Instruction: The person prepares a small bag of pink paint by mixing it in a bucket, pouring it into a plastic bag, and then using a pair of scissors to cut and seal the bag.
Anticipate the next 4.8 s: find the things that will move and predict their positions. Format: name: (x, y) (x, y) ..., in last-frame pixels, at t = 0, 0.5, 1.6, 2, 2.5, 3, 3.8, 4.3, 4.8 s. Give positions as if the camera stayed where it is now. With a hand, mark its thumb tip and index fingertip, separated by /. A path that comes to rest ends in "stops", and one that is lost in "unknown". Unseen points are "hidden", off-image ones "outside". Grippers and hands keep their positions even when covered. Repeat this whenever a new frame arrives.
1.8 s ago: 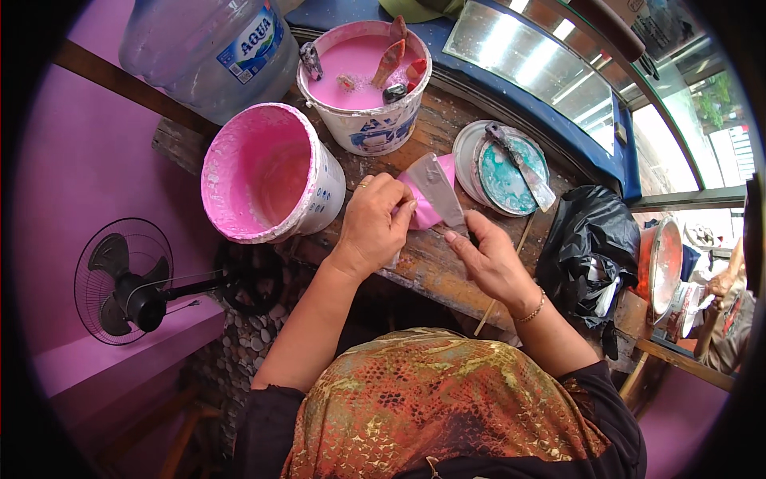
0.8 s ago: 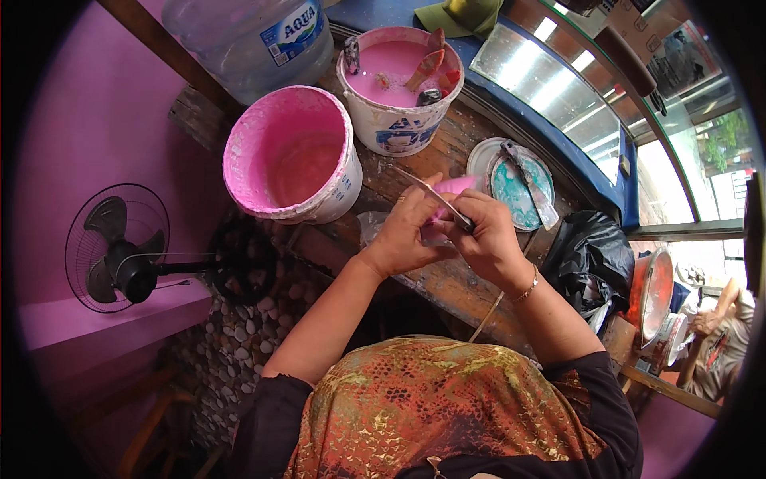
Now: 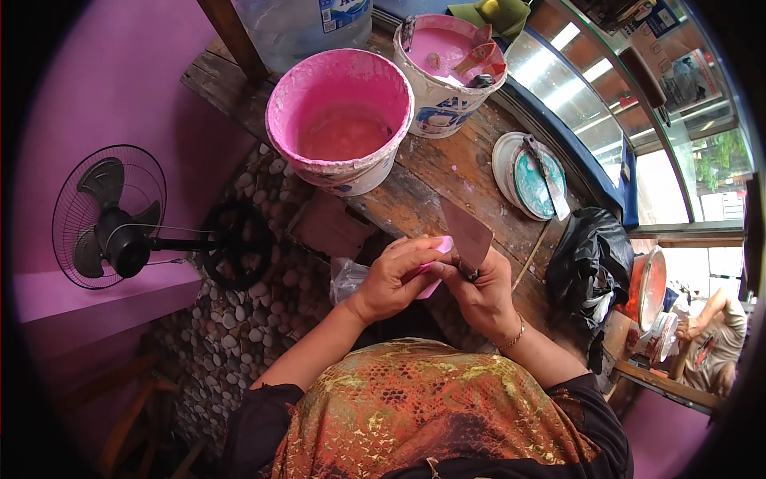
plastic bag of pink paint: (431, 263) (378, 278) (397, 282) (405, 276) (408, 272) (406, 271) (405, 274) (402, 263) (401, 275)
metal putty knife with black handle: (468, 245) (430, 279) (449, 255) (429, 262) (437, 254) (435, 243) (423, 256) (409, 250) (467, 220)
left hand: (437, 278)/(445, 253) (398, 302)/(405, 282) (407, 258)/(407, 271) (415, 244)/(407, 251) (416, 240)/(405, 248) (415, 240)/(405, 250) (413, 244)/(407, 249) (405, 246)/(399, 253) (409, 257)/(406, 266)
right hand: (436, 270)/(437, 263) (397, 303)/(398, 296) (454, 295)/(463, 271) (455, 296)/(449, 272) (473, 287)/(457, 261) (462, 271)/(462, 263) (454, 278)/(458, 273) (430, 269)/(437, 269) (478, 260)/(489, 261)

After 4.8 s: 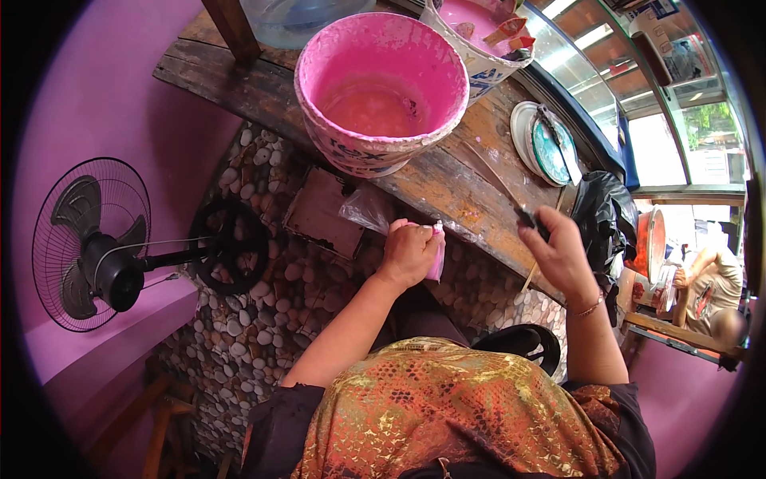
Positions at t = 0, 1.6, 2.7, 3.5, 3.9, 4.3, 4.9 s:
plastic bag of pink paint: (433, 254) (421, 261) (424, 259) (422, 255) (424, 248) (427, 261) (439, 271)
metal putty knife with black handle: (505, 192) (499, 220) (456, 223) (458, 229) (457, 224) (460, 220) (512, 199)
left hand: (441, 234)/(436, 244) (433, 236)/(427, 241) (439, 231)/(425, 239) (436, 226)/(417, 234) (434, 222)/(418, 229) (432, 244)/(425, 253) (444, 273)/(440, 281)
right hand: (522, 230)/(530, 230) (484, 249)/(492, 259) (443, 249)/(456, 254) (443, 252)/(455, 257) (441, 248)/(454, 252) (449, 244)/(460, 252) (508, 232)/(512, 225)

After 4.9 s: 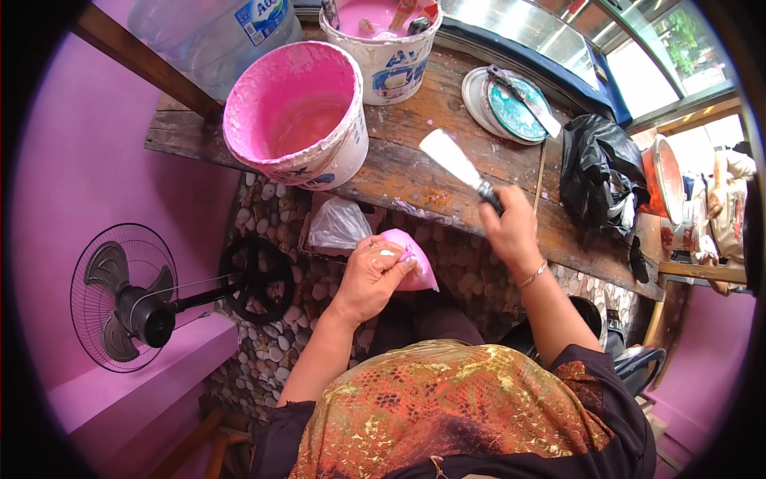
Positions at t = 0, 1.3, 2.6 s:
plastic bag of pink paint: (409, 261) (439, 237) (370, 45)
metal putty knife with black handle: (464, 171) (550, 59) hidden
left hand: (413, 262)/(413, 271) (422, 191)/(445, 194) (292, 60)/(333, 54)
right hand: (486, 206)/(490, 199) (506, 266)/(410, 202) (372, 43)/(365, 24)

